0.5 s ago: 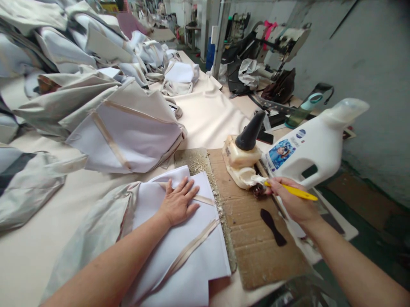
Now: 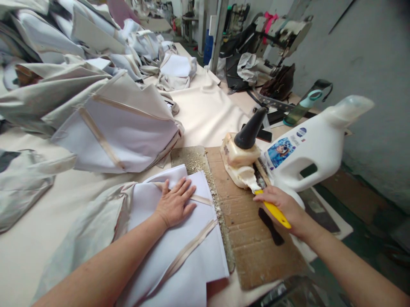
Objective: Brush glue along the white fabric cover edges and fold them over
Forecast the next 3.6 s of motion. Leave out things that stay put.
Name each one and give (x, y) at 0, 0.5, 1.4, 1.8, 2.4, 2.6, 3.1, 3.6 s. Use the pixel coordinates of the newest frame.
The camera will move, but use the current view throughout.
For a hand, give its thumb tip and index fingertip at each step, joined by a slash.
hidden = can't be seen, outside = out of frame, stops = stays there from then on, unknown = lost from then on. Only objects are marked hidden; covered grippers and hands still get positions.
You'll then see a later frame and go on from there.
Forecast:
yellow-handled glue brush: (269, 206) (252, 195) (225, 179) (220, 176) (232, 200) (229, 199) (232, 204) (240, 236)
white fabric cover with grey lining and black band: (154, 239) (156, 243) (154, 246) (155, 245) (154, 245) (154, 244) (153, 242) (148, 248)
left hand: (195, 203)/(196, 188) (196, 206)/(197, 190) (196, 203)/(196, 189) (196, 203)/(196, 190) (197, 203)/(196, 190) (197, 203)/(197, 190) (197, 203)/(197, 190) (206, 258)/(206, 234)

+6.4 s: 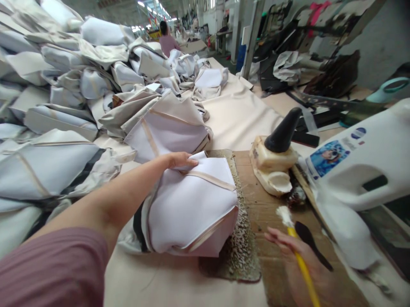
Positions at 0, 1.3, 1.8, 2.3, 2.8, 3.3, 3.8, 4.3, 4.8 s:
yellow-handled glue brush: (299, 254) (281, 211) (256, 192) (238, 179) (244, 183) (250, 194) (249, 204) (258, 224) (259, 215)
white fabric cover with grey lining and black band: (183, 207) (187, 224) (187, 225) (188, 225) (188, 227) (187, 223) (186, 222) (185, 218) (184, 214)
left hand: (200, 165)/(197, 166) (226, 202)/(226, 186) (225, 207)/(224, 188) (225, 208)/(224, 189) (225, 208)/(224, 189) (225, 207)/(224, 189) (225, 206)/(224, 188) (225, 206)/(225, 187) (223, 251)/(225, 236)
right hand: (279, 248)/(274, 240) (264, 200)/(259, 198) unknown

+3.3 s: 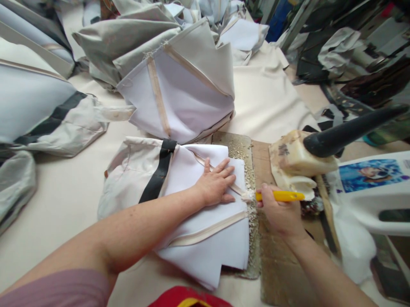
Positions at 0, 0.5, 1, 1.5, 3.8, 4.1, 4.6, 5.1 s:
yellow-handled glue brush: (273, 196) (271, 207) (281, 234) (282, 222) hidden hidden hidden (313, 271)
white fabric cover with grey lining and black band: (181, 205) (180, 204) (181, 200) (179, 194) hidden hidden outside outside
white fabric cover with grey lining and tan seams: (179, 85) (179, 85) (179, 85) (179, 85) (179, 85) (179, 85) (182, 98) hidden
left hand: (235, 201)/(236, 181) (234, 200)/(236, 180) (236, 200)/(237, 179) (229, 250)/(231, 232) unknown
right hand: (261, 184)/(255, 191) (260, 199)/(256, 208) (261, 218)/(256, 224) (267, 214)/(259, 217) unknown

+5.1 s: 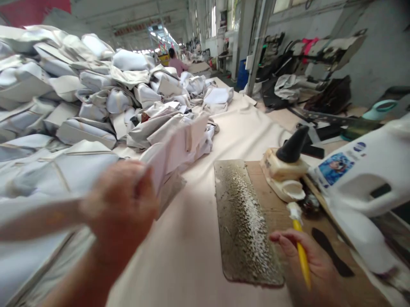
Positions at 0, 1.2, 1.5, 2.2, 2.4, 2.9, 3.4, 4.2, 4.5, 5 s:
yellow-handled glue brush: (299, 243) (270, 244) (316, 221) (334, 189) (327, 194) (326, 202) (323, 213) (253, 168) (255, 174) (262, 185)
right hand: (282, 244)/(280, 238) (268, 255)/(256, 246) (301, 217)/(294, 209) (321, 181)/(322, 193) (315, 191)/(314, 193) (314, 196)/(311, 195) (310, 210)/(304, 206) (247, 169)/(248, 174) (246, 175)/(248, 181) (252, 186)/(255, 193)

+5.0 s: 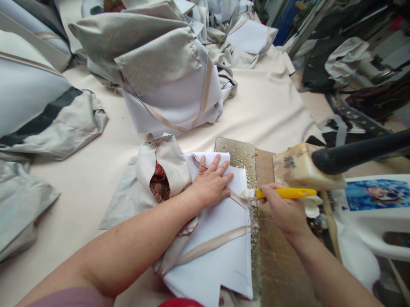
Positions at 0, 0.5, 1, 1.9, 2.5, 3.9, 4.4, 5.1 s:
yellow-handled glue brush: (279, 194) (280, 206) (282, 242) (282, 281) outside hidden (264, 165) (278, 208)
white fabric cover with grey lining and tan seams: (189, 217) (187, 216) (188, 214) (187, 208) (187, 209) (193, 229) (196, 218) (196, 222)
left hand: (231, 193)/(233, 177) (230, 193)/(232, 177) (236, 245)/(239, 223) (230, 251)/(238, 225) (230, 261)/(235, 232) (225, 159)/(219, 155) (218, 158)/(213, 153) (223, 158)/(221, 157)
right hand: (263, 190)/(262, 200) (266, 201)/(264, 208) (265, 231)/(263, 242) (264, 262)/(262, 274) outside unknown

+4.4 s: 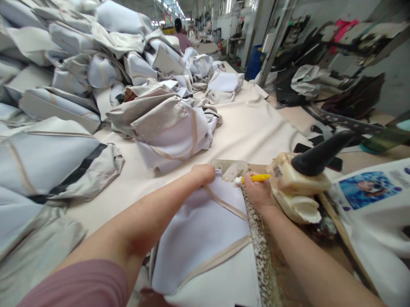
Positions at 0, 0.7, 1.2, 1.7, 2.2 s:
yellow-handled glue brush: (252, 178) (270, 215) (265, 208) (271, 225) (273, 239)
white fabric cover with grey lining and tan seams: (205, 240) (204, 243) (199, 246) (196, 241) (193, 241)
left hand: (216, 178)/(212, 175) (218, 178)/(218, 177) (227, 219)/(232, 216) (235, 256)/(236, 246) (237, 280)/(236, 270)
right hand: (248, 179)/(246, 186) (254, 209)/(254, 218) (254, 202)/(253, 208) (259, 220)/(259, 226) (260, 231)/(261, 242)

